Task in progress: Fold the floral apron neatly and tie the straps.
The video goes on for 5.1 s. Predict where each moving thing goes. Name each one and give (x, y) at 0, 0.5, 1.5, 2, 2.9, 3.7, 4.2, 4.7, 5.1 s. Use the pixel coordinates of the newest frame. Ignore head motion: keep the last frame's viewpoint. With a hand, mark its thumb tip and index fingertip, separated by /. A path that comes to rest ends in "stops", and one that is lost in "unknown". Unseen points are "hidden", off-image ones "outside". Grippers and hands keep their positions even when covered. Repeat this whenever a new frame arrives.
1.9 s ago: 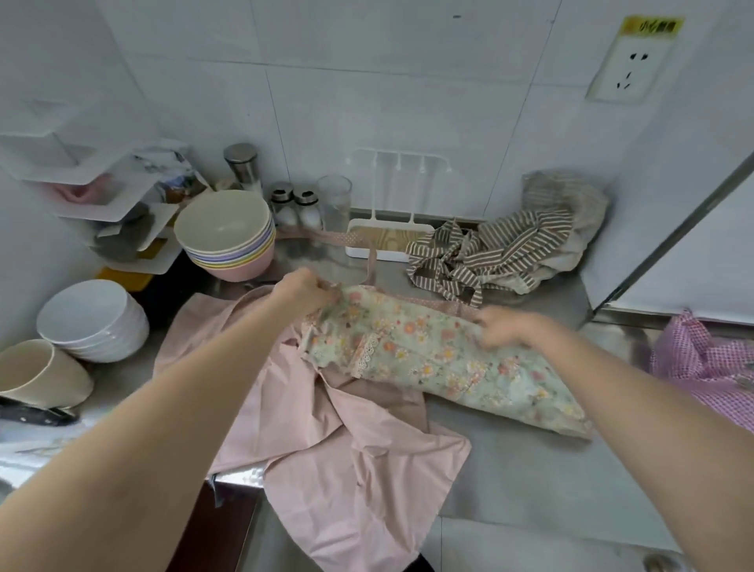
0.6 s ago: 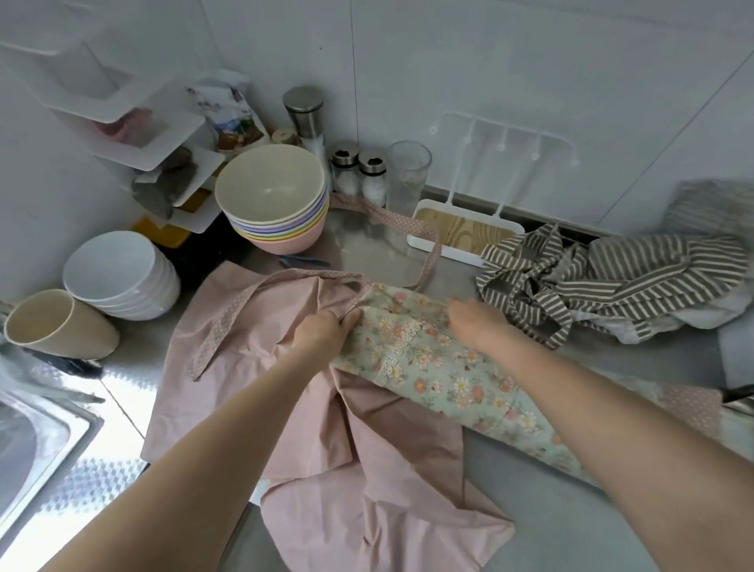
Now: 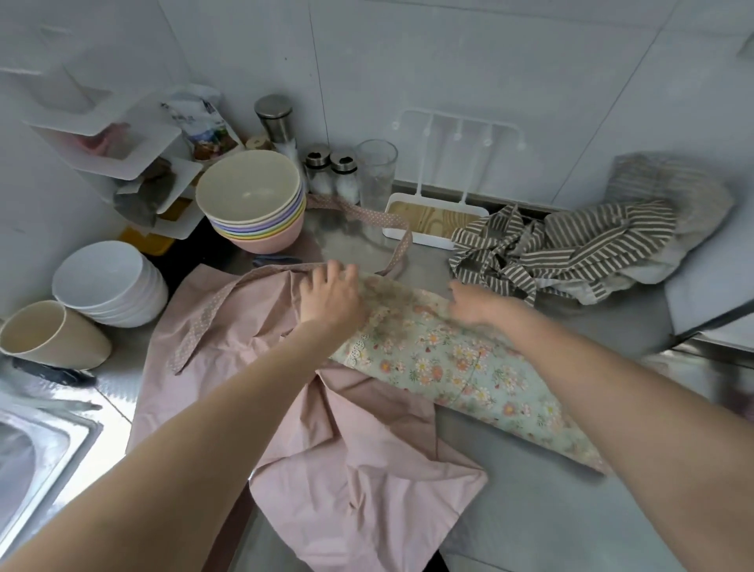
green floral apron with pink dotted trim and straps: (465, 366) (461, 366) (547, 395) (522, 402) (525, 395) (568, 437) (560, 434) (556, 428) (573, 427)
left hand: (356, 290)/(349, 265) (480, 396)/(473, 359) (531, 411)/(473, 389) (519, 409)/(460, 409) (524, 418)/(499, 382) (573, 534)/(573, 538) outside/(557, 550) (603, 554)/(515, 502) (596, 516)/(569, 484)
right hand: (450, 304)/(446, 284) (578, 404)/(575, 367) (604, 435)/(609, 437) (574, 383)/(564, 379) (587, 432)/(554, 413) (646, 526)/(621, 513) (652, 496)/(620, 447) (648, 518)/(577, 493) (607, 500)/(642, 523)

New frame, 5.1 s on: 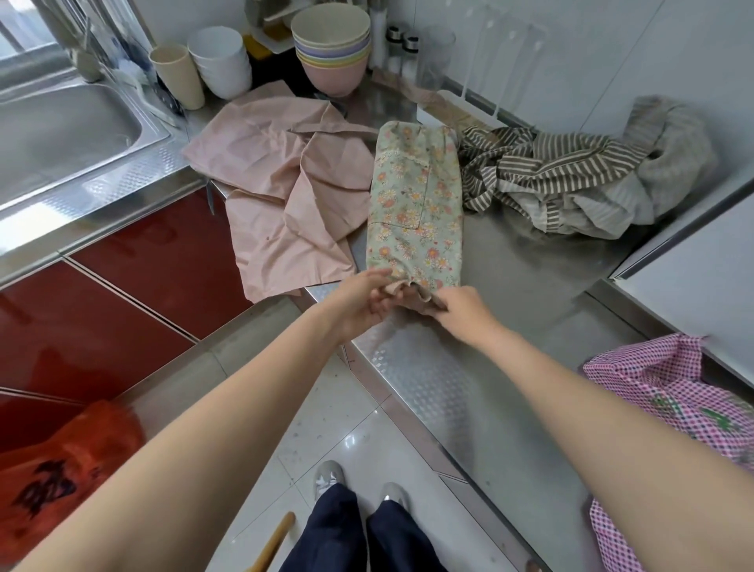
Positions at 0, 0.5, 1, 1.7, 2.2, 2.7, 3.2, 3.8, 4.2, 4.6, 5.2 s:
green floral apron with pink dotted trim and straps: (416, 224) (415, 219) (414, 219) (410, 223) (415, 219) (414, 227) (409, 230) (409, 226) (410, 230) (418, 234) (420, 241)
left hand: (393, 281)/(396, 268) (397, 301)/(391, 270) (390, 241)/(386, 237) (363, 330)/(365, 340) (391, 296)/(392, 290) (391, 330)/(410, 299) (383, 268)/(370, 294) (368, 269)/(356, 269) (383, 324)/(397, 277) (393, 287)/(374, 276) (388, 275)/(370, 280)
right hand: (422, 307)/(429, 318) (422, 291)/(437, 291) (454, 264)/(448, 271) (438, 281)/(428, 282) (435, 314)/(435, 312) (428, 349)/(423, 310) (436, 290)/(447, 302) (400, 325)/(397, 275) (426, 314)/(409, 283) (424, 280)/(451, 289) (453, 270)/(451, 285)

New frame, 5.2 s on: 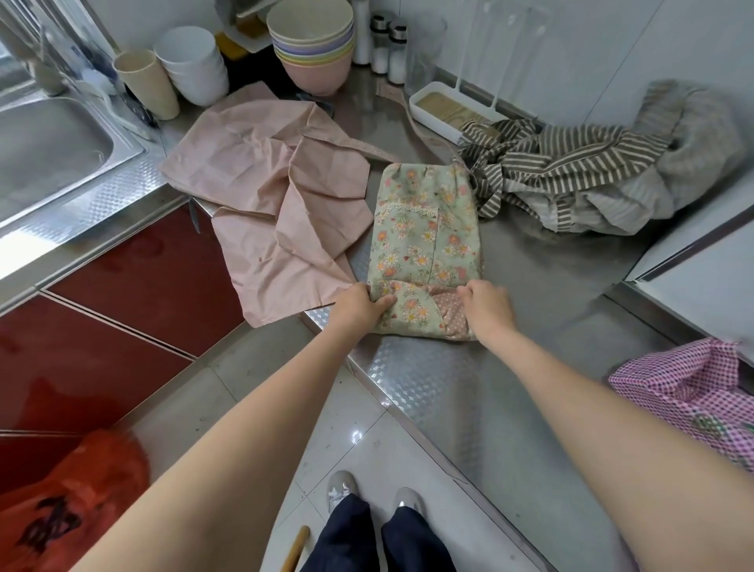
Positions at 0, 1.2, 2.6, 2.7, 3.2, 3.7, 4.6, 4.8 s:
green floral apron with pink dotted trim and straps: (425, 254) (427, 265) (425, 261) (425, 255) (425, 262) (420, 259) (419, 255) (418, 269)
left hand: (393, 293)/(374, 298) (395, 307)/(382, 292) (386, 275)/(366, 278) (386, 272)/(372, 278) (382, 276)/(371, 284) (373, 277)/(366, 282) (365, 266)/(362, 278) (371, 279)/(359, 288)
right hand: (464, 283)/(461, 299) (457, 316)/(451, 307) (493, 310)/(493, 301) (492, 290)/(493, 277) (477, 274)/(483, 270) (507, 268)/(505, 273) (520, 249)/(499, 251) (445, 267)/(451, 259)

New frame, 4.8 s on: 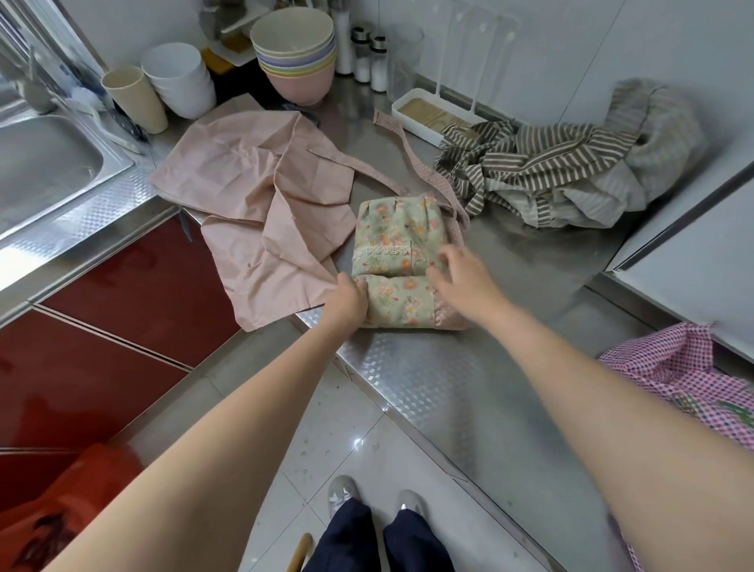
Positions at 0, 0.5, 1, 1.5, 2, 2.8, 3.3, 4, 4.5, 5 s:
green floral apron with pink dotted trim and straps: (404, 267) (414, 289) (411, 282) (420, 273) (424, 268) (404, 291) (404, 282) (415, 276) stops
left hand: (358, 278)/(348, 288) (388, 336)/(389, 295) (379, 332)/(370, 291) (391, 273)/(363, 256) (380, 308)/(403, 273) (388, 309)/(383, 261) (398, 273)/(379, 255) (403, 280)/(405, 255) (401, 281)/(404, 258) (403, 268)/(404, 244)
right hand: (429, 264)/(435, 256) (402, 327)/(414, 310) (412, 338)/(418, 303) (416, 289)/(442, 276) (434, 332)/(430, 280) (400, 287)/(406, 270) (407, 256)/(418, 255) (435, 249)/(464, 254) (469, 266)/(472, 260) (462, 288)/(466, 282)

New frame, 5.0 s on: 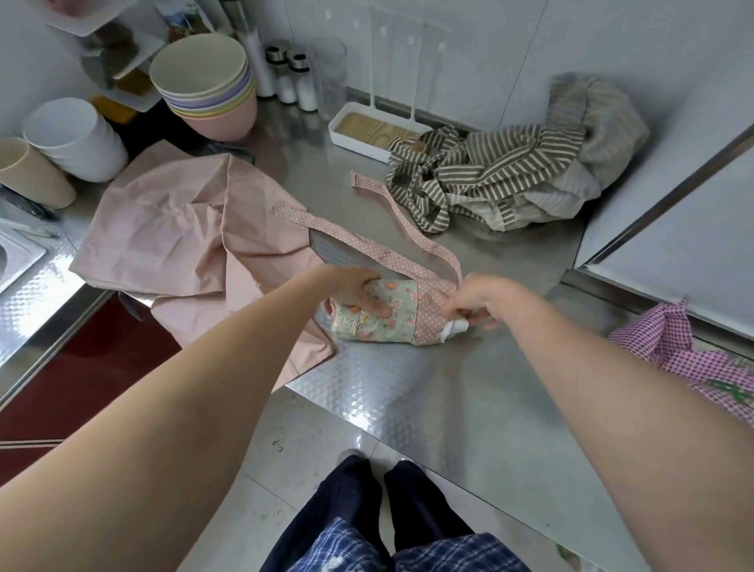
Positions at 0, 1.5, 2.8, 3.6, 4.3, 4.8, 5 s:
green floral apron with pink dotted trim and straps: (398, 313) (428, 351) (351, 120) (422, 247) (440, 212) (387, 234) (387, 203)
left hand: (388, 312)/(380, 281) (410, 370)/(415, 312) (360, 137)/(343, 135) (376, 242)/(425, 191) (409, 240)/(431, 175) (356, 253)/(371, 200) (381, 239)/(360, 174)
right hand: (452, 319)/(455, 314) (412, 297)/(416, 272) (442, 145)/(426, 198) (436, 147)/(423, 153) (413, 117)/(417, 127) (487, 120)/(479, 122) (488, 49)/(471, 67)

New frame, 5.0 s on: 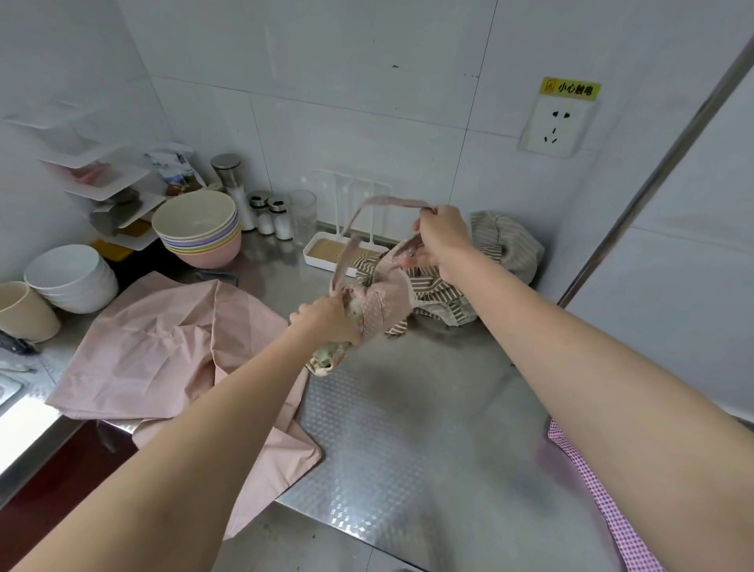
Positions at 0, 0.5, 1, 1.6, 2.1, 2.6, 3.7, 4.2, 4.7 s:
green floral apron with pink dotted trim and straps: (363, 316) (365, 275) (367, 269) (388, 314) (357, 278) (366, 249) (384, 408) (400, 410) (388, 407)
left hand: (359, 345)/(337, 293) (379, 289)/(364, 284) (372, 289)/(356, 263) (366, 339)/(396, 295) (344, 311)/(335, 261) (362, 280)/(367, 267) (375, 429)/(376, 384) (409, 419)/(388, 370) (396, 396)/(375, 392)
right hand: (423, 215)/(414, 225) (411, 282)/(398, 281) (422, 296)/(427, 296) (415, 298)/(405, 302) (438, 269)/(418, 275) (412, 250)/(392, 275) (419, 270)/(394, 294) (368, 357)/(386, 363) (372, 348)/(368, 358)

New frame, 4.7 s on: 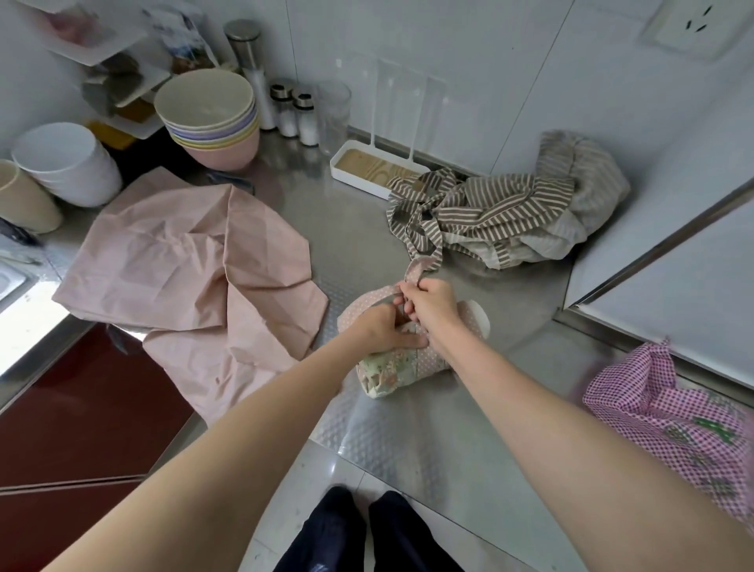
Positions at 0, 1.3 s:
left hand: (425, 340)/(401, 332) (396, 311)/(398, 314)
right hand: (404, 284)/(400, 295) (395, 315)/(407, 316)

